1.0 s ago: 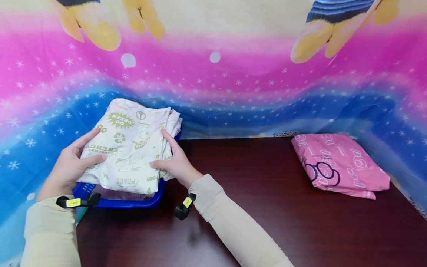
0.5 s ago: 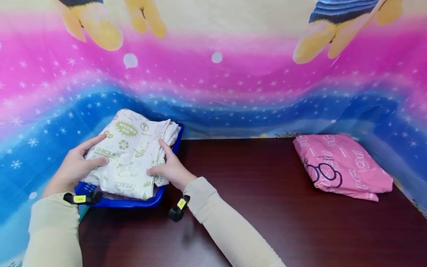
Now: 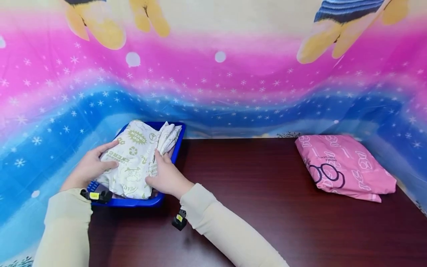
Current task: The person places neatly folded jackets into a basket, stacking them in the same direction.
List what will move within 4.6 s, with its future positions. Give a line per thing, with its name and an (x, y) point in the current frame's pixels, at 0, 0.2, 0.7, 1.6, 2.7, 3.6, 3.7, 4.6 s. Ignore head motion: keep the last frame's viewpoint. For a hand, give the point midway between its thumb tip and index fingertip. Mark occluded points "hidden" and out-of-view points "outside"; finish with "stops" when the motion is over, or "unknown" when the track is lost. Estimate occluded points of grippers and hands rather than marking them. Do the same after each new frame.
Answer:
left hand: (120, 152) (120, 154) (125, 160) (145, 162) (166, 162) (209, 164) (212, 164) (250, 168)
right hand: (152, 164) (153, 168) (153, 179) (154, 184) (193, 175) (240, 158) (246, 157) (303, 151)

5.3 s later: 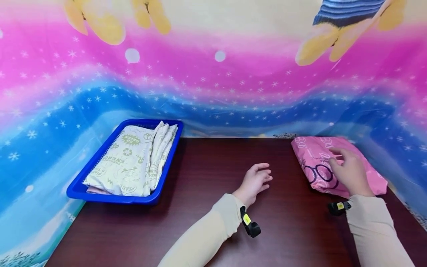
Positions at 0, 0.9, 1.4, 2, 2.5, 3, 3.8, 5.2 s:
folded pink printed jacket: (337, 165) (331, 166) (323, 167) (306, 171) (298, 174) (292, 176) (274, 179) (253, 176)
left hand: (272, 170) (294, 175) (290, 173) (286, 173) (276, 171) (268, 169) (256, 171) (238, 171)
right hand: (334, 153) (354, 156) (342, 161) (322, 165) (321, 164) (312, 166) (295, 169) (273, 174)

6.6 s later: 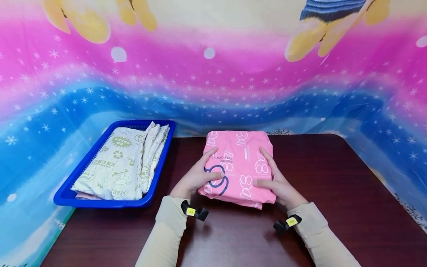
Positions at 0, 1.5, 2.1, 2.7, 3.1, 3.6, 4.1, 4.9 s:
folded pink printed jacket: (238, 168) (222, 161) (205, 158) (183, 151) (166, 149) (146, 145) (133, 144) (126, 150)
left hand: (222, 160) (203, 153) (182, 151) (157, 145) (140, 141) (118, 138) (104, 137) (102, 144)
right hand: (260, 165) (247, 158) (231, 156) (213, 153) (196, 149) (175, 145) (161, 145) (151, 149)

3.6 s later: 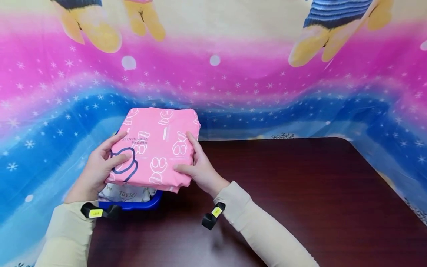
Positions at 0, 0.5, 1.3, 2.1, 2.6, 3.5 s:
folded pink printed jacket: (154, 148) (142, 147) (135, 153) (137, 157) (140, 160) (140, 161)
left hand: (128, 141) (115, 141) (112, 147) (132, 156) (136, 163) (141, 167)
right hand: (182, 148) (168, 148) (159, 152) (153, 160) (151, 164) (154, 169)

